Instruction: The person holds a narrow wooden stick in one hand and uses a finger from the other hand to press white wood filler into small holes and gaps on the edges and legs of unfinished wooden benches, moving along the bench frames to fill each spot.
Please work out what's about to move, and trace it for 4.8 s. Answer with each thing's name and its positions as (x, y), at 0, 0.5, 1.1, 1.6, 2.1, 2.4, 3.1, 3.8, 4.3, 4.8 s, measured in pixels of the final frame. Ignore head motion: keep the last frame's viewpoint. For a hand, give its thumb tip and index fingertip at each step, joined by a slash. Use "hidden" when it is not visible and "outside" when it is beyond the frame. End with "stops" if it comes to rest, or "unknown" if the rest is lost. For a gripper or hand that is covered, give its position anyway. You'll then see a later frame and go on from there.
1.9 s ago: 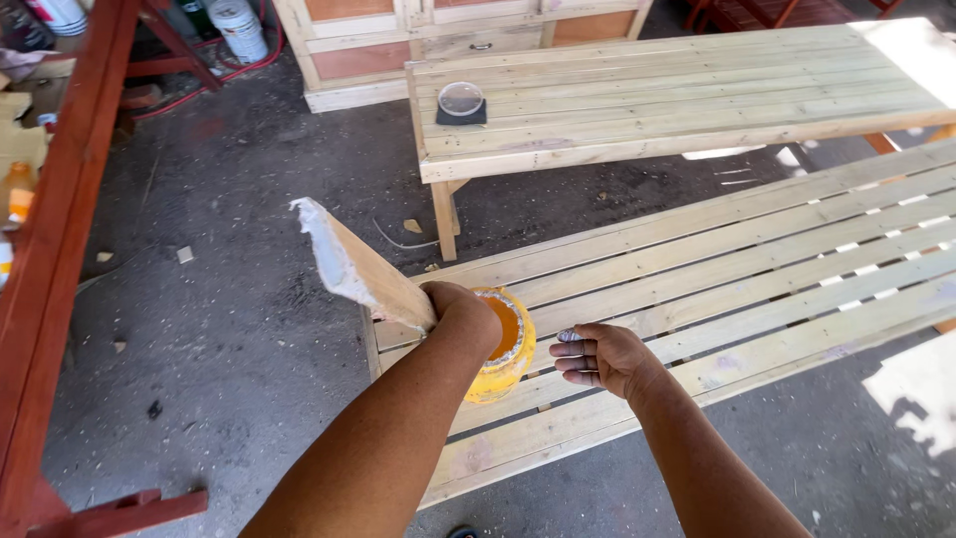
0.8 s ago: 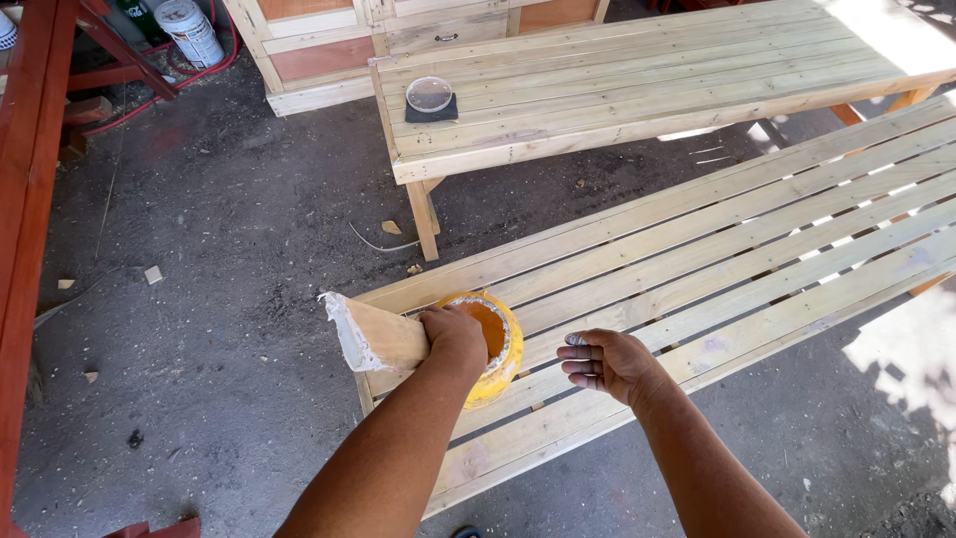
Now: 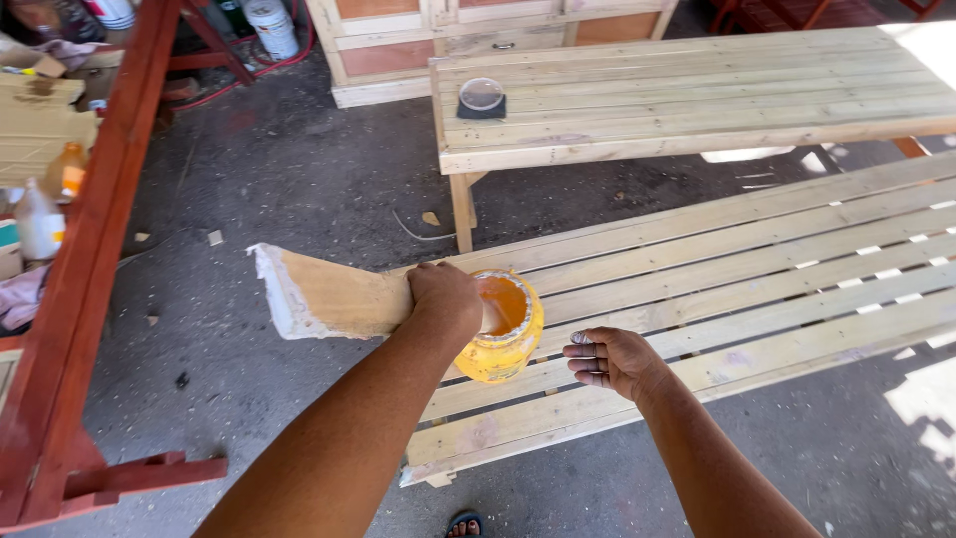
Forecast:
narrow wooden stick with white filler on its ends: (366, 302) (282, 363) (357, 381) (445, 360) (439, 356) (426, 347) (403, 382) (378, 416) (394, 404) (400, 403)
left hand: (453, 330)/(454, 293) (390, 349)/(394, 319) (362, 415)/(373, 330) (429, 418)/(423, 318) (424, 399)/(426, 315) (399, 388)/(418, 307) (366, 412)/(412, 343) (345, 443)/(388, 386) (359, 429)/(402, 371) (364, 425)/(409, 375)
right hand: (583, 330)/(572, 340) (555, 335)/(551, 337) (545, 336)/(541, 319) (532, 318)/(535, 314) (541, 343)/(545, 313) (524, 373)/(539, 336) (496, 448)/(524, 411) (434, 522)/(458, 486) (417, 515)/(442, 486) (414, 501)/(434, 481)

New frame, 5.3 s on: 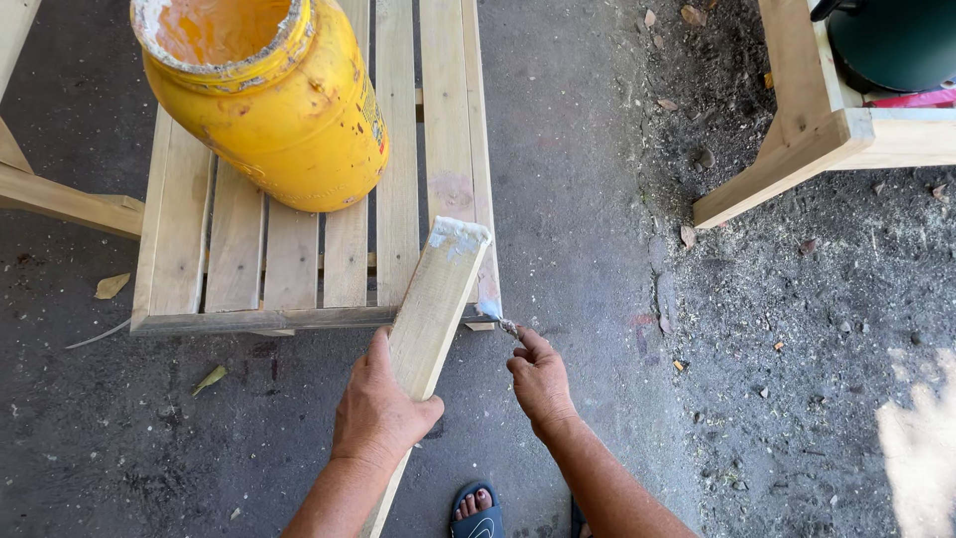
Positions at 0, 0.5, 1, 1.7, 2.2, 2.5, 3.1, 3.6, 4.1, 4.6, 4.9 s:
left hand: (435, 405)/(375, 327) (433, 411)/(377, 331) (428, 401)/(367, 324) (428, 400)/(368, 321) (437, 399)/(379, 319) (431, 401)/(372, 321) (430, 396)/(372, 317) (431, 402)/(369, 325) (430, 391)/(372, 313) (431, 389)/(370, 313) (427, 387)/(363, 311)
right hand: (513, 366)/(509, 330) (502, 371)/(511, 322) (501, 367)/(504, 323) (509, 340)/(500, 318) (511, 363)/(520, 327) (503, 360)/(513, 314) (500, 365)/(513, 317) (530, 366)/(532, 297) (552, 342)/(507, 285) (541, 346)/(491, 303) (531, 336)/(492, 288)

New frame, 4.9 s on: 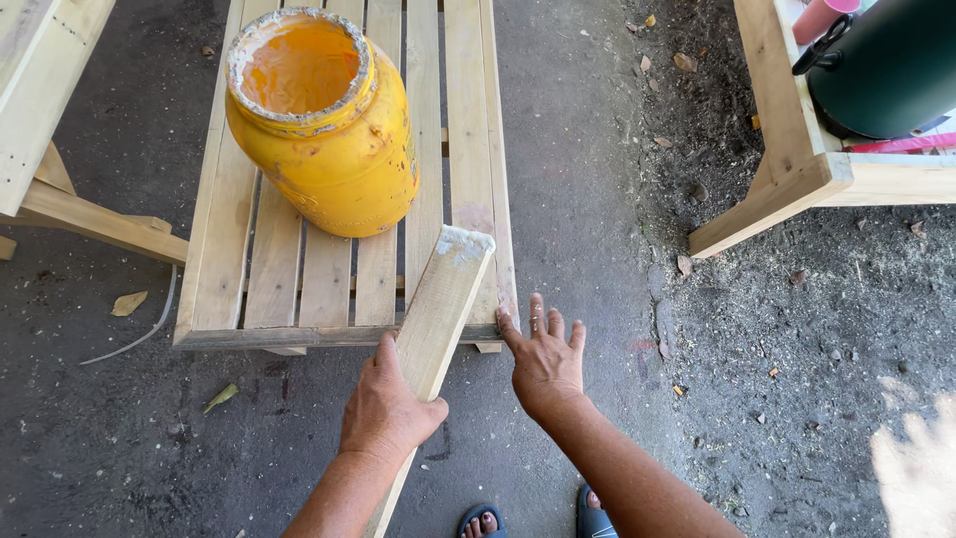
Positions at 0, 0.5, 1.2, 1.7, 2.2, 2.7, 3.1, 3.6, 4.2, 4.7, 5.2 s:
narrow wooden stick with white filler on its ends: (423, 354) (414, 354) (422, 358) (423, 364) (437, 392) (432, 388) (430, 383) (454, 403) (451, 435) stops
left hand: (440, 407)/(379, 332) (428, 404)/(372, 332) (437, 408)/(382, 335) (438, 415)/(380, 343) (447, 440)/(396, 364) (442, 444)/(388, 373) (443, 435)/(382, 370) (481, 451)/(409, 406) (482, 485)/(402, 439) (486, 474)/(401, 438) (489, 471)/(402, 437)
right hand: (539, 359)/(501, 312) (550, 341)/(501, 310) (565, 371)/(523, 346) (553, 383)/(523, 345) (546, 304)/(503, 267) (536, 319)/(495, 286) (539, 293)/(507, 268) (542, 296)/(506, 277) (536, 299)/(507, 265) (561, 259)/(502, 242) (548, 256)/(481, 248)

